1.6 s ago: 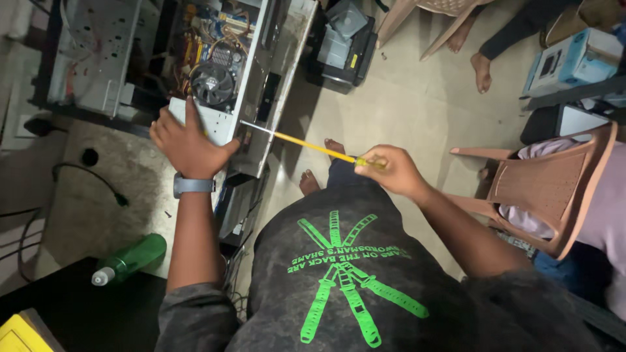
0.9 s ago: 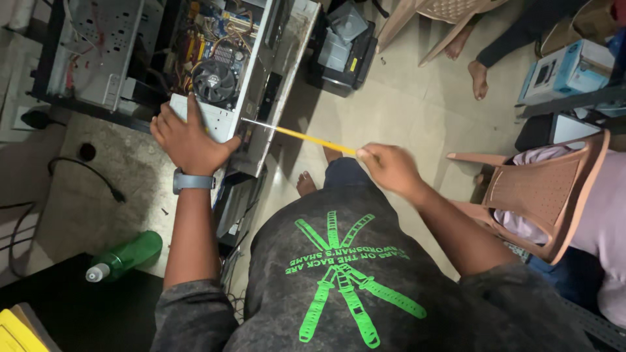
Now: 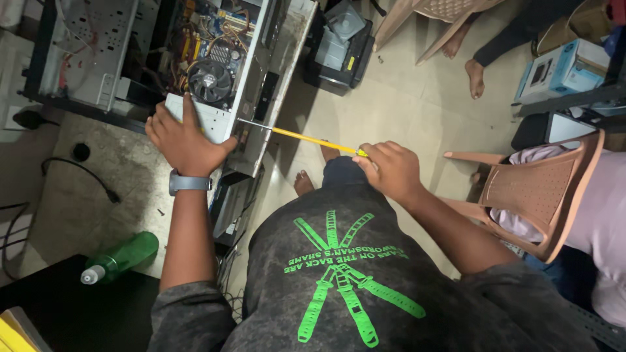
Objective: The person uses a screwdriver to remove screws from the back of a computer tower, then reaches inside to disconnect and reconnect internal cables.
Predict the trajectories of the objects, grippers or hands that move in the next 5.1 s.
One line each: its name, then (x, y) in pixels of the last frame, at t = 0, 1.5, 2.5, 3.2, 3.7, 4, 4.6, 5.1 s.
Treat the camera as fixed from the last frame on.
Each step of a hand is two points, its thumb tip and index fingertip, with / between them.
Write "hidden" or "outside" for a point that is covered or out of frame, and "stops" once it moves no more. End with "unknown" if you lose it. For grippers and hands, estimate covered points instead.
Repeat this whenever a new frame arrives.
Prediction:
long yellow screwdriver: (306, 138) (301, 147) (290, 151) (305, 172) (303, 175) (305, 178) (310, 177) (311, 171)
left hand: (236, 136)/(185, 93) (188, 231)/(185, 226) (183, 226)/(183, 224) (221, 161)/(222, 152) (227, 168)/(226, 159) (227, 170)/(226, 161) (244, 174)/(236, 156) (204, 165)/(199, 156)
right hand: (357, 161)/(364, 153) (346, 169)/(345, 175) (336, 166)/(337, 171) (353, 187)/(355, 184) (354, 191)/(353, 193) (353, 199)/(355, 203) (361, 192)/(360, 205) (359, 189)/(360, 201)

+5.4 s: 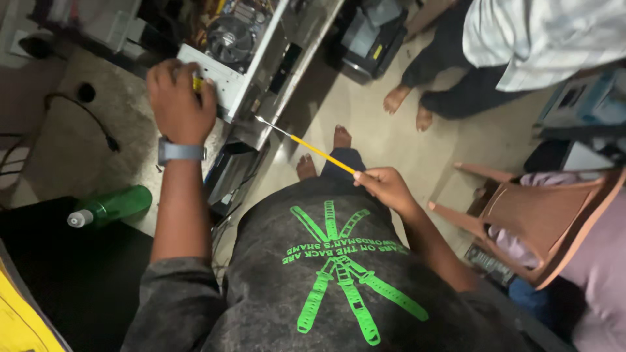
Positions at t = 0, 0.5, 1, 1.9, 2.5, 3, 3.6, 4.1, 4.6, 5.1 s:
long yellow screwdriver: (313, 150) (307, 148) (309, 150) (299, 149) (297, 149) (306, 149) (302, 150) (298, 151) (306, 149) (301, 152)
left hand: (207, 81)/(196, 68) (227, 77)/(195, 45) (240, 91)/(195, 43) (242, 87)/(198, 44) (243, 88)/(198, 45) (244, 87)/(197, 45) (246, 87)/(196, 44) (249, 85)/(196, 44) (251, 82)/(194, 45) (250, 82)/(196, 50)
right hand: (359, 176)/(357, 187) (351, 177)/(349, 185) (350, 177)/(350, 183) (341, 174)/(342, 180) (338, 174)/(342, 183) (351, 175)/(353, 177) (351, 173)/(352, 184) (347, 174)/(351, 189) (352, 175)/(359, 180) (351, 183)/(360, 189)

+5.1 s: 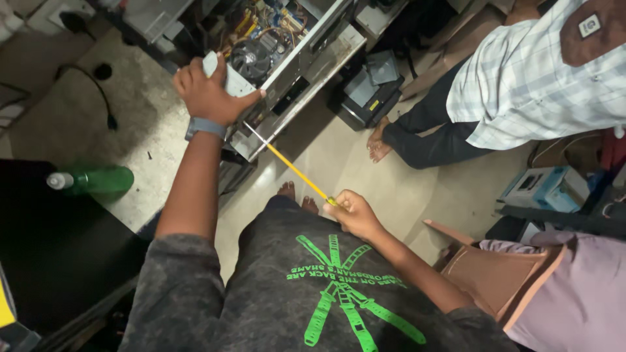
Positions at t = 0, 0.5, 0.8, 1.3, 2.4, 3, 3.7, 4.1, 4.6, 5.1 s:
long yellow screwdriver: (291, 166) (291, 166) (292, 171) (290, 167) (289, 168) (301, 174) (314, 183) (315, 183) (326, 186) (330, 188)
left hand: (261, 95)/(222, 57) (261, 95)/(223, 58) (262, 94)/(221, 55) (258, 95)/(218, 58) (264, 92)/(216, 53) (276, 107)/(281, 75) (217, 197)/(217, 193) (133, 194)/(130, 195) (134, 194)/(134, 194) (160, 185)/(162, 189)
right hand: (329, 204)/(336, 211) (326, 204)/(331, 211) (331, 198)/(328, 217) (330, 198)/(326, 212) (319, 208)/(325, 212) (324, 206)/(330, 207) (344, 210)/(350, 215) (346, 207)/(352, 213) (356, 212)/(360, 217) (362, 216)/(366, 222)

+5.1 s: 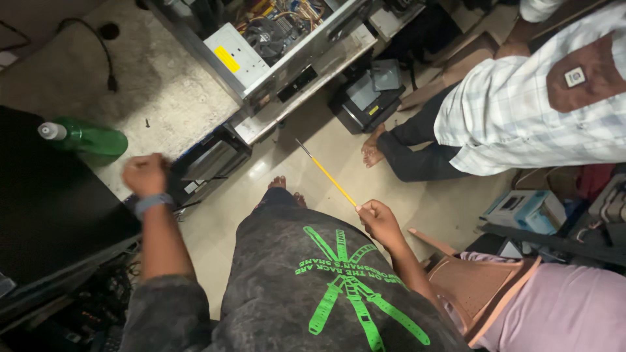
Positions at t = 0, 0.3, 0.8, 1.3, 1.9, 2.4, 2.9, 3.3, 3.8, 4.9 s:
long yellow screwdriver: (330, 177) (325, 177) (323, 184) (323, 189) (326, 196) (326, 200) (327, 198) (316, 192) (324, 164) (305, 141)
left hand: (156, 155)/(157, 160) (252, 157)/(251, 151) (267, 146)/(270, 138) (271, 149)/(273, 141) (271, 156)/(273, 147) (272, 160)/(273, 153) (276, 163)/(277, 155) (278, 161)/(282, 157) (256, 98)/(253, 94) (259, 62)/(230, 21)
right hand: (359, 207)/(362, 214) (359, 213)/(362, 217) (360, 223)/(361, 225) (359, 227)/(360, 229) (360, 229)/(362, 232) (362, 229)/(363, 238) (360, 227)/(361, 236) (349, 223)/(347, 232) (343, 197)/(345, 205) (324, 171)/(326, 182)

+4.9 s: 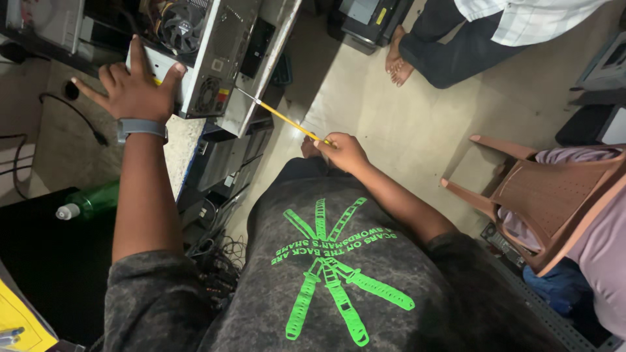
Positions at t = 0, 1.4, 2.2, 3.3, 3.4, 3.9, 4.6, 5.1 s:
left hand: (183, 68)/(133, 37) (181, 68)/(132, 38) (181, 68)/(134, 38) (181, 68)/(131, 37) (178, 66)/(127, 35) (169, 64)/(124, 39) (161, 66)/(123, 39) (155, 67)/(120, 39)
right hand: (317, 144)/(326, 151) (315, 145)/(324, 153) (324, 140)/(333, 137) (327, 136)/(334, 140) (325, 132)/(331, 141) (329, 136)/(333, 139) (330, 128)/(337, 140) (329, 133)/(333, 136)

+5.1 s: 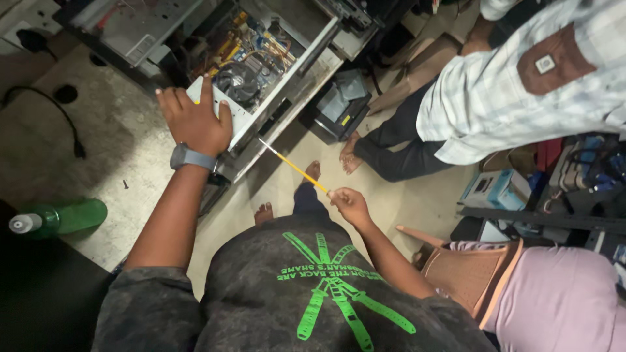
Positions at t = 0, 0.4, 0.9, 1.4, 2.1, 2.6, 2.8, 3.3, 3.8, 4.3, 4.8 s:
left hand: (225, 103)/(205, 73) (226, 103)/(206, 73) (217, 102)/(192, 72) (203, 110)/(178, 72) (213, 113)/(192, 79) (212, 114)/(195, 83) stops
right hand: (330, 194)/(330, 198) (332, 192)/(331, 203) (330, 192)/(327, 205) (330, 195)/(332, 195) (333, 189)/(331, 200) (327, 196)/(327, 201) (327, 200)/(327, 210) (327, 195)/(329, 204) (332, 195)/(335, 195) (328, 200)/(329, 201) (330, 191)/(326, 204)

